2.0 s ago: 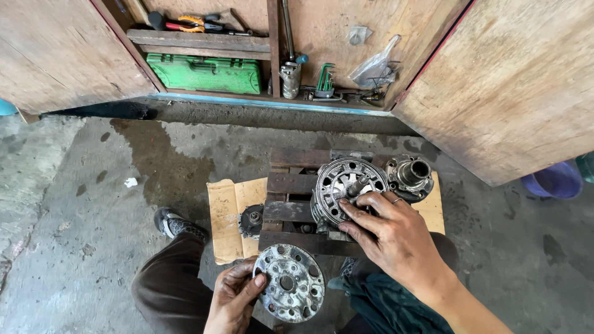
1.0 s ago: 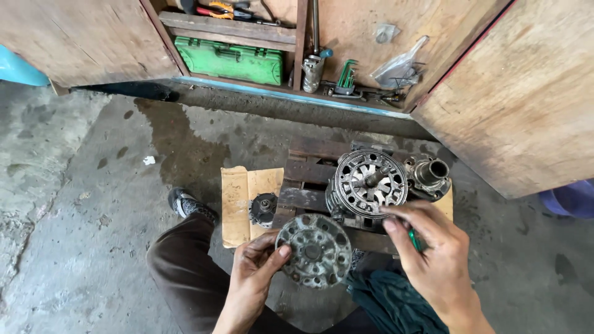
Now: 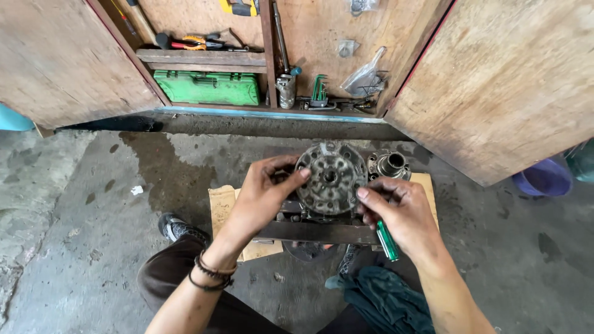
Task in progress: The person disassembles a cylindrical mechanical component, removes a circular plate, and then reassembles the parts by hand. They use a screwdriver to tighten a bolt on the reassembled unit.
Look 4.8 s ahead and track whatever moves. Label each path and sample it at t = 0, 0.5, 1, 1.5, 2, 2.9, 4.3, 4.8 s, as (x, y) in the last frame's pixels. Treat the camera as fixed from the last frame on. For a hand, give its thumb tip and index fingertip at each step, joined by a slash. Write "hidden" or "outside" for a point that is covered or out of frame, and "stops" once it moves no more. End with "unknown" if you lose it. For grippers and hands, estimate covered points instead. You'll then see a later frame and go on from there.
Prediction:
round perforated metal plate: (330, 177) (330, 158) (331, 169) (329, 176) (329, 176) (328, 181) stops
left hand: (313, 177)/(312, 168) (314, 156)/(315, 150) (316, 165)/(313, 157) (314, 173)/(308, 158) (313, 171)/(305, 159) (312, 175)/(302, 161) (313, 181)/(303, 169) (312, 178)/(303, 162)
right hand: (361, 192)/(361, 199) (357, 170)/(359, 179) (355, 183)/(355, 190) (353, 189)/(353, 198) (351, 190)/(351, 202) (349, 193)/(355, 213) (358, 191)/(361, 203) (359, 181)/(360, 185)

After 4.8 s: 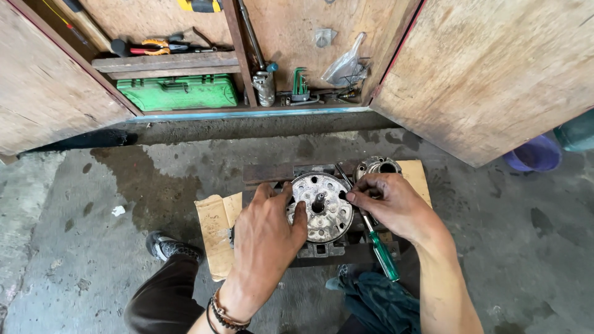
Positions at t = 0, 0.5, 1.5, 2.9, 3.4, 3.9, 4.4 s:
round perforated metal plate: (318, 207) (318, 202) (321, 201) (321, 196) stops
left hand: (298, 204)/(287, 185) (321, 220)/(303, 168) (332, 229)/(321, 177) (315, 204)/(316, 179) (318, 207)/(319, 180) (318, 207)/(323, 191) (323, 206)/(322, 188)
right hand: (351, 199)/(352, 203) (347, 200)/(348, 171) (345, 204)/(335, 190) (334, 202)/(334, 196) (332, 204)/(337, 199) (332, 207)/(338, 205) (383, 179)/(393, 150)

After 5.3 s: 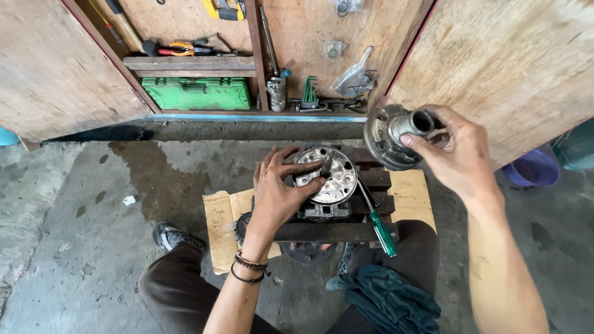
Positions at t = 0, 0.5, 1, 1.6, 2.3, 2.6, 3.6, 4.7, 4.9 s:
round perforated metal plate: (326, 175) hidden hidden hidden hidden hidden hidden (313, 184) (313, 184)
metal housing cover with tubular neck: (397, 135) (328, 153) (320, 162) (319, 167) (320, 172) (320, 173) (323, 163) (343, 116) (334, 138)
left hand: (324, 185)/(320, 168) (324, 188)/(312, 173) (321, 191)/(311, 170) (315, 187)/(310, 173) (308, 190)/(313, 173) (302, 189)/(309, 166) (325, 218)/(290, 136) (304, 196)/(276, 134) (301, 189)/(277, 133)
right hand: (406, 144)/(414, 111) (337, 163)/(341, 115) (327, 167)/(331, 130) (328, 173)/(332, 139) (323, 173)/(330, 145) (324, 174)/(330, 144) (328, 163)/(333, 134) (353, 109)/(348, 72) (341, 138)/(341, 100)

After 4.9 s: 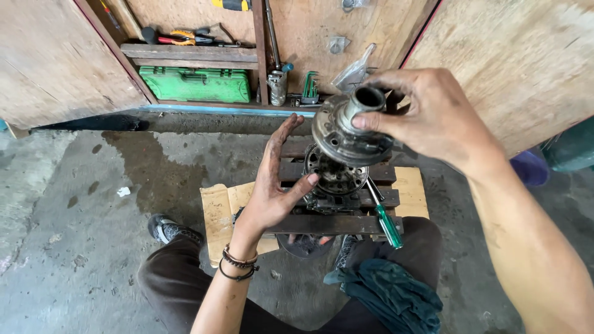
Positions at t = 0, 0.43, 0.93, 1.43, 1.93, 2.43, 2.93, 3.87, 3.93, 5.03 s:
metal housing cover with tubular neck: (355, 126) (343, 144) (341, 150) (338, 158) (337, 159) (339, 160) (339, 161) (347, 160) (346, 159) (338, 162)
cylindrical metal compressor body: (333, 192) (333, 192) (333, 192) (333, 192) (333, 192) (333, 192) (333, 192) (349, 192) (347, 192) (341, 194)
left hand: (317, 177)/(295, 121) (332, 182)/(308, 115) (334, 185)/(319, 122) (333, 195)/(319, 132) (330, 197)/(319, 137) (330, 199)/(321, 137) (347, 200)/(338, 137) (350, 201)/(342, 139) (347, 201)/(340, 138) (341, 202)/(347, 141)
right hand: (360, 127)/(361, 89) (345, 152)/(344, 115) (347, 157)/(348, 116) (342, 160)/(346, 128) (340, 163)/(342, 134) (340, 166)/(340, 136) (337, 170)/(336, 137) (376, 164)/(376, 138) (370, 181)/(370, 146) (335, 207)/(345, 157)

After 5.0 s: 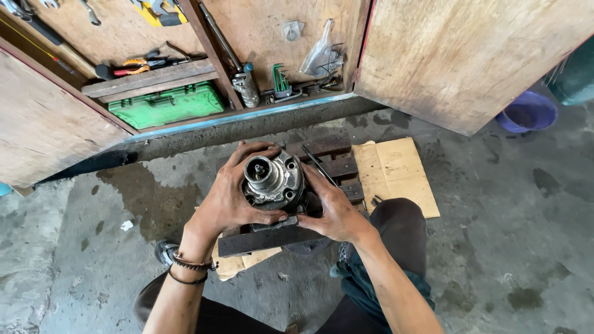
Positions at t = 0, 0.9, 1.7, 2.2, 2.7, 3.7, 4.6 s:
metal housing cover with tubular neck: (270, 178) (272, 177) (263, 181) (263, 181) (264, 184) (316, 172) (325, 138)
cylindrical metal compressor body: (278, 212) (284, 210) (277, 214) (277, 214) (277, 214) (293, 198) (312, 170)
left hand: (286, 219)/(281, 151) (293, 211)/(281, 150) (149, 125)/(177, 84) (199, 123)/(252, 79) (262, 249)/(244, 161) (322, 229)/(274, 170) (332, 193)/(274, 151)
right hand: (290, 221)/(293, 164) (289, 221)/(292, 163) (325, 98)/(315, 76) (277, 141)/(245, 118) (242, 223)/(255, 147) (315, 178)/(313, 154) (330, 124)/(313, 113)

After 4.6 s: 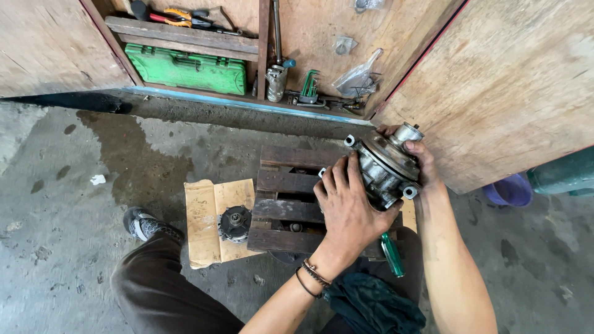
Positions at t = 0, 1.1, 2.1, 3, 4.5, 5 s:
metal housing cover with tubular neck: (394, 154) (363, 189) (372, 205) (367, 234) (366, 243) (360, 246)
cylindrical metal compressor body: (379, 181) (354, 221) (352, 229) (350, 204) stops
left hand: (402, 208)/(354, 153) (364, 239)/(328, 181) (353, 250)/(341, 183) (338, 260)/(345, 197) (351, 260)/(344, 204) (354, 270)/(338, 210)
right hand: (408, 144)/(383, 128) (355, 200)/(354, 177) (371, 248)/(371, 180) (363, 272)/(369, 224) (353, 267)/(365, 233) (344, 265)/(362, 241)

